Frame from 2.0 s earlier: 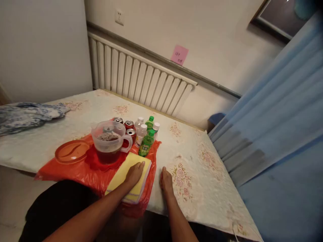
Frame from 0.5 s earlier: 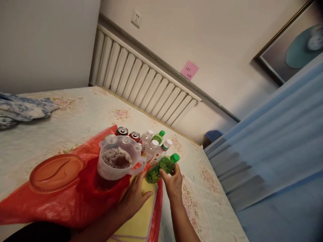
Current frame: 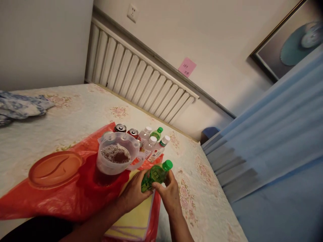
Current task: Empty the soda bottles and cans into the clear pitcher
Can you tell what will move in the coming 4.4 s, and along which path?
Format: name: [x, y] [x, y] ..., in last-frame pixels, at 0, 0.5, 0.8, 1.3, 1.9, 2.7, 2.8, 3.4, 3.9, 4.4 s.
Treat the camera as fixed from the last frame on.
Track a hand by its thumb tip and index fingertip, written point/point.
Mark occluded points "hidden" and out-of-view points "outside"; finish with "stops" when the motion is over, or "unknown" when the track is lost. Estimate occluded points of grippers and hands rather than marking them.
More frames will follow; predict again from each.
green plastic bottle: [155, 177] [151, 183] [151, 189] [152, 206] [151, 206] [150, 202] [149, 201] [146, 202] [149, 204] [147, 188]
green bottle cap: [168, 165] [169, 171] [173, 171] [152, 174] [138, 176] [135, 177] stops
clear plastic pitcher: [116, 157] [116, 157] [116, 157] [116, 157] [116, 157] [116, 157] [118, 157] [114, 156] [133, 146] [179, 154]
left hand: [149, 188]/[149, 171] [146, 193]/[148, 177] [141, 204]/[146, 183] [138, 227]/[147, 197] [138, 227]/[146, 200] [135, 224]/[145, 193] [135, 224]/[144, 192] [131, 228]/[141, 196] [130, 233]/[142, 198] [132, 213]/[143, 183]
right hand: [154, 181]/[160, 167] [166, 174]/[167, 165] [170, 173]/[172, 166] [150, 176]/[153, 171] [139, 180]/[137, 175] [148, 159]/[143, 159] [147, 158]/[140, 161] [137, 151]/[142, 161] [165, 136]/[172, 148] [211, 144]/[220, 157]

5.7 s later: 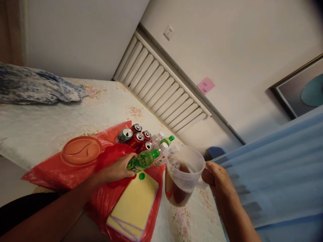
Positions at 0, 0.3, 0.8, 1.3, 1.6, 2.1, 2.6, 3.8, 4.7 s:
clear plastic pitcher: [183, 175] [180, 171] stops
right hand: [206, 160]/[212, 176] [201, 156]/[208, 170] [199, 154]/[206, 168] [197, 153]/[204, 167] stops

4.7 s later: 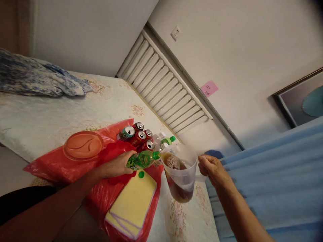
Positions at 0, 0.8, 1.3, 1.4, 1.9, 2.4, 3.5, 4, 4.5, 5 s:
green plastic bottle: [142, 160] [142, 161] [142, 160] [142, 160] [142, 161] [141, 157] [114, 125] [113, 125] [107, 152] [146, 199]
green bottle cap: [141, 175] [141, 175] [141, 175] [141, 175] [141, 175] [141, 175] [141, 175] [141, 175] [145, 178] [185, 197]
clear plastic pitcher: [180, 172] [180, 173] [180, 173] [180, 173] [180, 174] [177, 175] [135, 148] stops
left hand: [132, 171]/[138, 157] [133, 171]/[139, 158] [133, 171]/[139, 159] [132, 171]/[139, 159] [133, 171]/[139, 161] [131, 169]/[138, 155] [117, 138]/[110, 126] [117, 139]/[109, 127] [114, 165]/[105, 149] [144, 218]/[143, 190]
right hand: [197, 155]/[206, 167] [197, 155]/[207, 167] [197, 156]/[206, 168] [197, 156]/[206, 168] [197, 158]/[205, 170] [201, 165]/[206, 179] [156, 153]/[156, 164] [155, 165]/[156, 162] [142, 179]/[141, 178] [174, 194]/[173, 184]

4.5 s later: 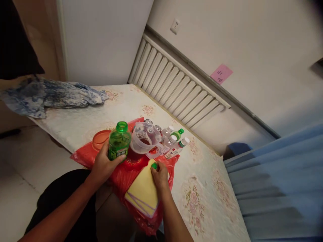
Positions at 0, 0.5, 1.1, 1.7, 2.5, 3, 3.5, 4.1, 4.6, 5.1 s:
green plastic bottle: [119, 143] [155, 183] [167, 193] [170, 196] [170, 195] [170, 196] [171, 196] [174, 196] [181, 193] [196, 204]
green bottle cap: [155, 166] [183, 177] [208, 198] [211, 207] [209, 205] [202, 201] [204, 199] [194, 188] [198, 184] [219, 195]
left hand: [125, 153]/[118, 141] [153, 197]/[152, 175] [159, 206]/[162, 183] [162, 207]/[166, 188] [162, 206]/[166, 188] [162, 208]/[166, 188] [163, 208]/[167, 188] [165, 210]/[169, 190] [174, 206]/[174, 189] [172, 206]/[172, 184]
right hand: [154, 168]/[153, 167] [178, 179]/[177, 170] [198, 196]/[200, 188] [201, 201]/[198, 195] [201, 198]/[197, 196] [195, 192]/[195, 195] [196, 195]/[197, 194] [197, 198]/[198, 182] [175, 208]/[179, 190] [194, 208]/[196, 200]

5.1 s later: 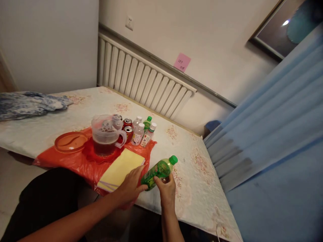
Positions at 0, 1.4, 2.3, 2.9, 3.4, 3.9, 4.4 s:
green plastic bottle: [158, 173] [167, 139] [163, 140] stops
green bottle cap: [174, 160] [173, 132] [170, 132] stops
left hand: [144, 184]/[144, 166] [130, 165]/[130, 159] stops
right hand: [156, 177]/[160, 172] [163, 143]/[166, 140] [158, 150]/[161, 145] [158, 150]/[161, 145] [157, 150]/[161, 146] [160, 154]/[163, 150] [155, 164]/[154, 163]

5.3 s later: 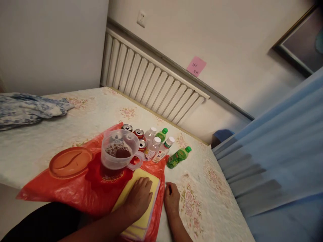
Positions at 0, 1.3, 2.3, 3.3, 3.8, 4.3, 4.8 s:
clear plastic pitcher: [118, 153] [118, 153] [118, 153] [118, 153] [118, 153] [116, 153] [135, 144]
clear bottle with green neck band and white label: [163, 151] [163, 151] [156, 181] [153, 201] [151, 202] [147, 206] [147, 204]
white bottle cap: [171, 141] [171, 141] [169, 169] hidden [135, 180] stops
left hand: [147, 191]/[152, 187] [147, 187]/[153, 181] [152, 192]/[151, 174] [136, 225]/[147, 193] [133, 227]/[145, 192] [123, 236]/[138, 201] [122, 231]/[140, 196]
right hand: [168, 186]/[165, 185] [166, 143]/[169, 141] [162, 174]/[167, 160] [144, 178]/[143, 178] [145, 162]/[144, 159] [138, 151]/[141, 163] [166, 141]/[170, 154]

